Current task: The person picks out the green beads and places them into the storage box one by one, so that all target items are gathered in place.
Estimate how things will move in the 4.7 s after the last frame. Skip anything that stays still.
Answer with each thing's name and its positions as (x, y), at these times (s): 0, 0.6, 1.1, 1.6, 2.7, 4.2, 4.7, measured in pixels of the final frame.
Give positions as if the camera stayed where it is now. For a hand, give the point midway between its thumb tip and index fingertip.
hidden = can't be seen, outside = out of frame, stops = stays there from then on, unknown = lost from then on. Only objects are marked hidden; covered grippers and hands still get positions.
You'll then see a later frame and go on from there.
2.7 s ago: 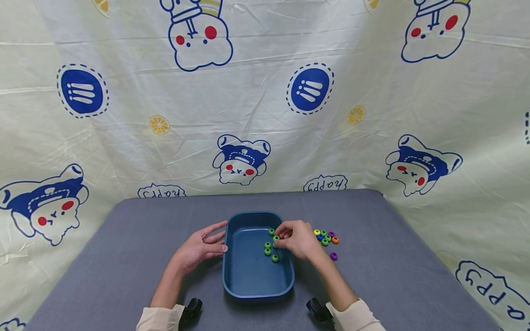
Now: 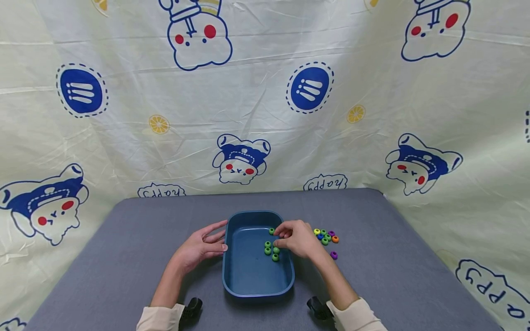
green bead: (325, 242) (325, 242) (325, 242) (325, 242) (325, 242) (325, 240) (316, 235)
right hand: (284, 237) (292, 228) (303, 224) (318, 224) (333, 239) (332, 241) (325, 237)

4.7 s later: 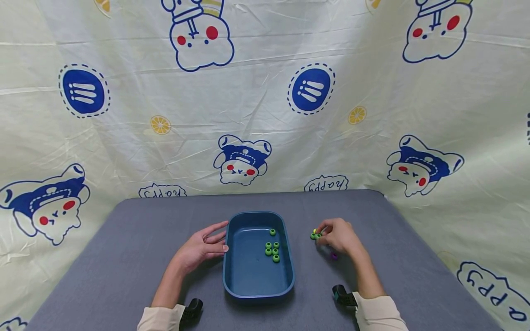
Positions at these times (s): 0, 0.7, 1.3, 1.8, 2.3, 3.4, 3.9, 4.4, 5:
green bead: (317, 236) (303, 233) (285, 232) (274, 238) (271, 245) (269, 251) (269, 251) (268, 251) (266, 257)
right hand: (326, 238) (311, 233) (293, 232) (282, 238) (278, 245) (277, 251) stops

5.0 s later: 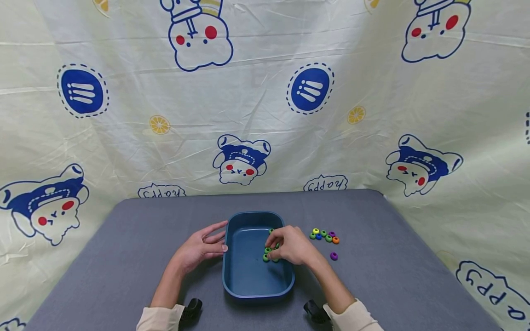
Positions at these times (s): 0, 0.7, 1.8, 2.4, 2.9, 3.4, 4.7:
right hand: (276, 251) (287, 237) (318, 226) (320, 232) (320, 235) stops

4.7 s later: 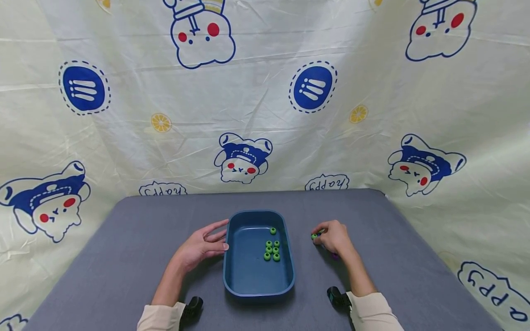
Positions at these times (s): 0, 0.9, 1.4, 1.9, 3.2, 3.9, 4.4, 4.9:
green bead: (314, 236) (298, 229) (286, 228) (275, 231) (265, 239) (264, 241) stops
right hand: (322, 237) (306, 228) (294, 228) (282, 231) (273, 238) stops

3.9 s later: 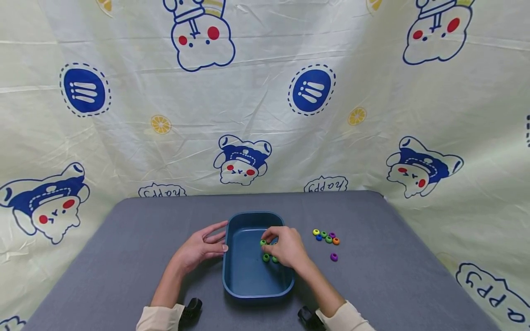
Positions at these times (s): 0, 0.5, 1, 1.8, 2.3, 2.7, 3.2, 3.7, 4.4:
right hand: (271, 242) (271, 243) (271, 243) (274, 238) (291, 225) (307, 221) (320, 220) (334, 227) (337, 237)

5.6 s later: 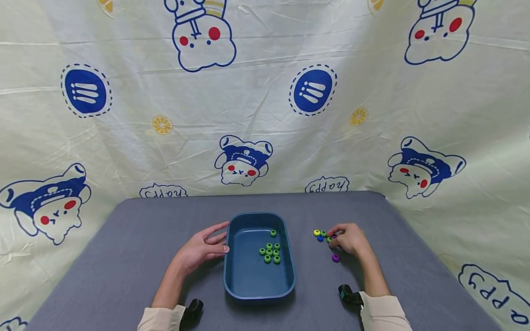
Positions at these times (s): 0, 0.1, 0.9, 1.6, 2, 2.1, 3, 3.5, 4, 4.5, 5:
green bead: (329, 240) (329, 239) (323, 233) (305, 230) (291, 231) (290, 232) (272, 243) (271, 253) (272, 257) (272, 258) (269, 265)
right hand: (338, 240) (338, 240) (332, 234) (312, 230) (299, 231) (298, 232) (280, 242) (280, 253) (281, 258) (281, 258) (281, 252)

